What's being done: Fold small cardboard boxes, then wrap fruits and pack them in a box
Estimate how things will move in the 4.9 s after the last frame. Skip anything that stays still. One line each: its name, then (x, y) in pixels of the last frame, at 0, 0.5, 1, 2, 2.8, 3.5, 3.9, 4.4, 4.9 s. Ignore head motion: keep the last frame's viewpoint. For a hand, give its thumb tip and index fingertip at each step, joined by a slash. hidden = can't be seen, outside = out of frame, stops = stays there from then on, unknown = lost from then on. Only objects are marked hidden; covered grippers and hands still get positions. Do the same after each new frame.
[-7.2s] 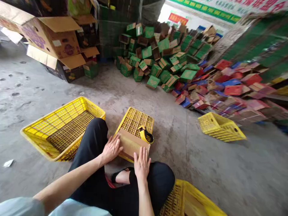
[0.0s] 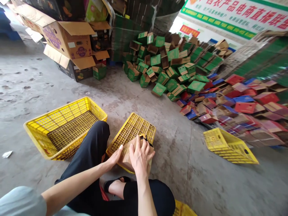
small brown taped cardboard box: (134, 155) (134, 156) (140, 166) (130, 157) (130, 158) (129, 159) (131, 156) stops
right hand: (133, 144)/(138, 136) (139, 147)/(142, 137) (160, 167)/(166, 162) (129, 166)/(139, 163) (116, 159)/(120, 152) (129, 172)/(136, 165) (125, 168)/(131, 161) (121, 156)/(122, 148) (123, 155)/(125, 148)

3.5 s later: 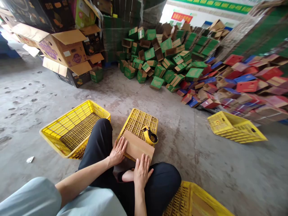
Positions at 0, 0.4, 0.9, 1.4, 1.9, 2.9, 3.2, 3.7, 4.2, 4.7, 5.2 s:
left hand: (124, 156)/(127, 141) (123, 158)/(127, 143) (124, 148)/(129, 141) (125, 149)/(129, 141) (130, 148)/(134, 140) (137, 161)/(139, 148) (133, 155)/(138, 146) (129, 149)/(128, 138) (120, 136)/(122, 133) (123, 139)/(124, 135) (129, 145)/(127, 135)
right hand: (138, 160)/(143, 154) (133, 157)/(139, 151) (128, 148)/(128, 141) (130, 146)/(131, 140) (136, 149)/(139, 143) (146, 154)/(152, 149) (135, 156)/(139, 149) (135, 159)/(143, 151) (121, 144)/(122, 136) (125, 140)/(125, 133) (146, 154)/(150, 149)

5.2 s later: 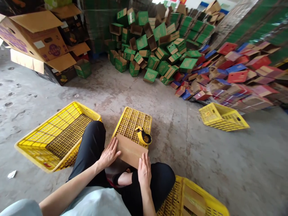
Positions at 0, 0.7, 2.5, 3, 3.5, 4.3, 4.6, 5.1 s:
small brown taped cardboard box: (130, 151) (130, 154) (130, 152) (126, 149) (128, 154) (133, 156) (134, 149) (136, 143)
left hand: (120, 151)/(118, 139) (122, 165)/(123, 140) (119, 146)/(117, 137) (132, 159)/(139, 144) (141, 175)/(142, 151) (129, 170)/(122, 142) (131, 160)/(130, 139) (134, 156)/(135, 138)
right hand: (139, 159)/(142, 152) (133, 167)/(146, 157) (144, 157)/(147, 155) unknown

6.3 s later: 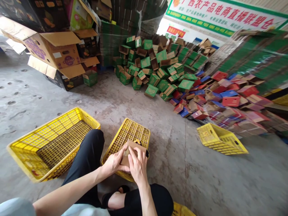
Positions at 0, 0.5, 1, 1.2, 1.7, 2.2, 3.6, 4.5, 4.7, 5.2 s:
small brown taped cardboard box: (132, 157) (133, 157) (132, 158) (133, 158) (133, 158) (132, 160) (131, 160) (135, 162) (138, 167) (126, 165)
left hand: (129, 172)/(127, 145) (128, 171)/(127, 145) (129, 171)/(129, 146) (129, 171)/(130, 146) (130, 172)/(131, 148) (138, 185)/(142, 160) (120, 172)/(129, 156) (122, 155)/(122, 155) (126, 158)/(125, 160) (113, 159)/(110, 151)
right hand: (130, 155)/(129, 146) (129, 155)/(129, 146) (132, 156)/(131, 148) (132, 157)/(131, 149) (136, 163)/(140, 153) (140, 166)/(142, 157) (137, 171)/(142, 162) (133, 163)/(141, 154) (149, 173)/(155, 165) (141, 178)/(145, 173)

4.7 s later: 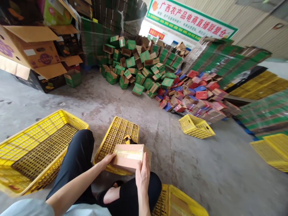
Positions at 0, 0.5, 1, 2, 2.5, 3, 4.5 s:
small brown taped cardboard box: (130, 158) (119, 158) stops
left hand: (118, 152)/(117, 154) (105, 156)/(102, 149) (110, 166)/(106, 146) (113, 166)/(117, 152) (104, 165)/(105, 147) (106, 163)/(107, 146) (107, 167)/(113, 152)
right hand: (140, 160)/(145, 153) (133, 167)/(136, 162) (127, 166)/(134, 160) (115, 161)/(117, 153) (122, 166)/(128, 159) (107, 158)/(110, 150) (109, 164)/(113, 155)

